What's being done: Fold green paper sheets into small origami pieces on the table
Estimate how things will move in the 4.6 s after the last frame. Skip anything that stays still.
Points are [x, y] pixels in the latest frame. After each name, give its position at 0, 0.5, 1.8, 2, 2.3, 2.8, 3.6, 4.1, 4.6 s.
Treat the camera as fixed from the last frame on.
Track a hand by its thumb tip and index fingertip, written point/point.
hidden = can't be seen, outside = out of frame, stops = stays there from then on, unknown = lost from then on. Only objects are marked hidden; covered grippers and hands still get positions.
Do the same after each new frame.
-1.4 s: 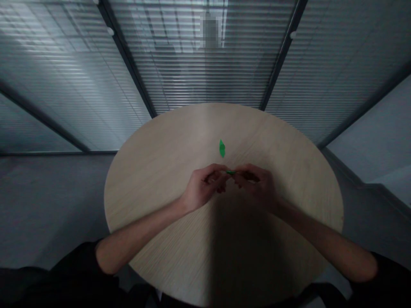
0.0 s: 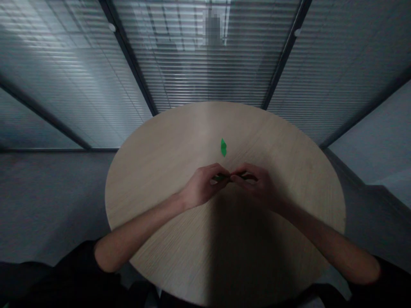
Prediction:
green folded origami paper: [231, 177] [231, 171] [234, 183] [235, 184] [235, 183] [232, 176] [231, 177] [233, 179] [232, 181]
left hand: [230, 181]/[230, 180] [233, 177]/[229, 173] [228, 181]/[237, 178] [227, 185]/[239, 180] [224, 184]/[236, 179] [232, 176]/[228, 173] [233, 176]/[230, 179] stops

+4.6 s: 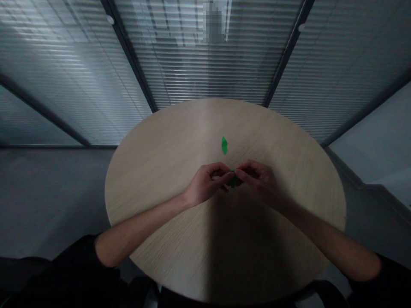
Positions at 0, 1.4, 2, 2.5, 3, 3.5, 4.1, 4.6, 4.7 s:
left hand: [237, 175]/[232, 178] [234, 170]/[228, 175] [233, 168]/[226, 173] [232, 168]/[225, 173] [234, 171]/[229, 175] [234, 171]/[227, 177] stops
right hand: [234, 171]/[235, 175] [227, 178]/[228, 184] [229, 177]/[227, 186] [231, 174]/[230, 186] [233, 173]/[235, 183] [230, 177]/[231, 180] [230, 177]/[230, 185] stops

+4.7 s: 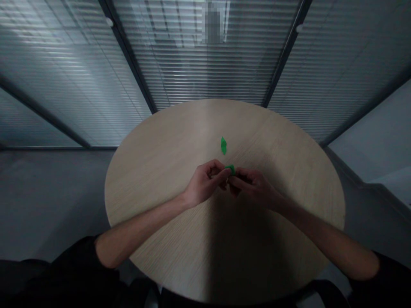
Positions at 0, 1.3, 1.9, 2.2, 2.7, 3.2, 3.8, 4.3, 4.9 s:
right hand: [227, 178]/[229, 186] [236, 170]/[238, 176] [233, 175]/[238, 177] [235, 172]/[237, 174] [233, 174]/[236, 177] [234, 172]/[237, 177] [232, 175]/[233, 177] [233, 174]/[233, 169] [231, 177]/[230, 169]

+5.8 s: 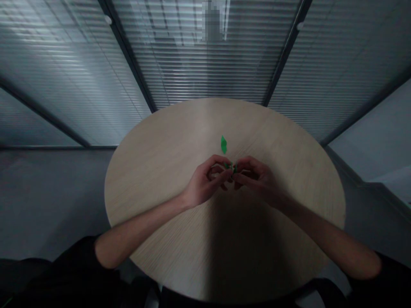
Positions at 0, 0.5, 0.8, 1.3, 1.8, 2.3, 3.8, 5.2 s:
green folded origami paper: [231, 169] [230, 165] [231, 168] [232, 168] [231, 174] [231, 179] [232, 178] [232, 183]
left hand: [233, 172]/[229, 167] [228, 166]/[228, 156] [229, 166]/[225, 165] [232, 170]/[228, 169] [228, 166]/[232, 165] [232, 172]/[230, 173] [228, 172]/[228, 169] [228, 181]/[225, 174]
right hand: [232, 177]/[237, 170] [237, 173]/[238, 172] [235, 171]/[237, 171] [232, 175]/[237, 172] [232, 176]/[233, 177] [231, 179]/[231, 180] [231, 175]/[232, 180] [229, 180]/[231, 183]

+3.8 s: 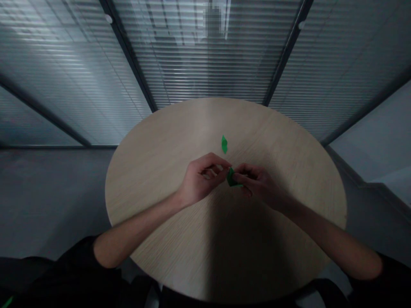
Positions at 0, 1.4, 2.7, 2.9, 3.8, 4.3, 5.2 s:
left hand: [229, 172]/[229, 169] [228, 180]/[225, 174] [227, 179]/[230, 178] stops

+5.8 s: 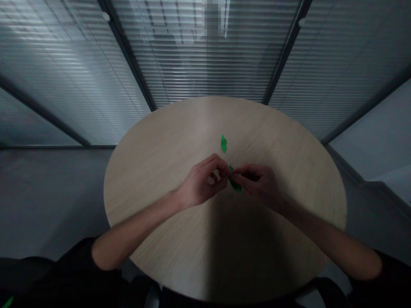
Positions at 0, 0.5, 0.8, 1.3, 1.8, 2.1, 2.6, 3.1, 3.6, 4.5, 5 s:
green folded origami paper: [234, 180] [235, 178] [235, 178] [237, 178] [235, 177] [236, 177] [234, 177] [231, 171] [228, 172] stops
left hand: [226, 179]/[228, 177] [227, 177]/[227, 176] [225, 178]/[228, 176] [227, 179]/[229, 178] [229, 176]/[227, 174] [231, 176]/[229, 177] [230, 174]/[226, 174] [229, 171]/[226, 173] [227, 172]/[225, 174] [224, 172]/[223, 173] [207, 154]/[201, 164]
right hand: [230, 176]/[232, 178] [231, 175]/[232, 176] [231, 176]/[232, 176] [233, 175]/[235, 177] [234, 172]/[234, 175] [233, 174]/[236, 176] [233, 171]/[233, 175] [232, 172]/[232, 173] [229, 174]/[230, 177] [231, 174]/[228, 173] [243, 158]/[252, 168]

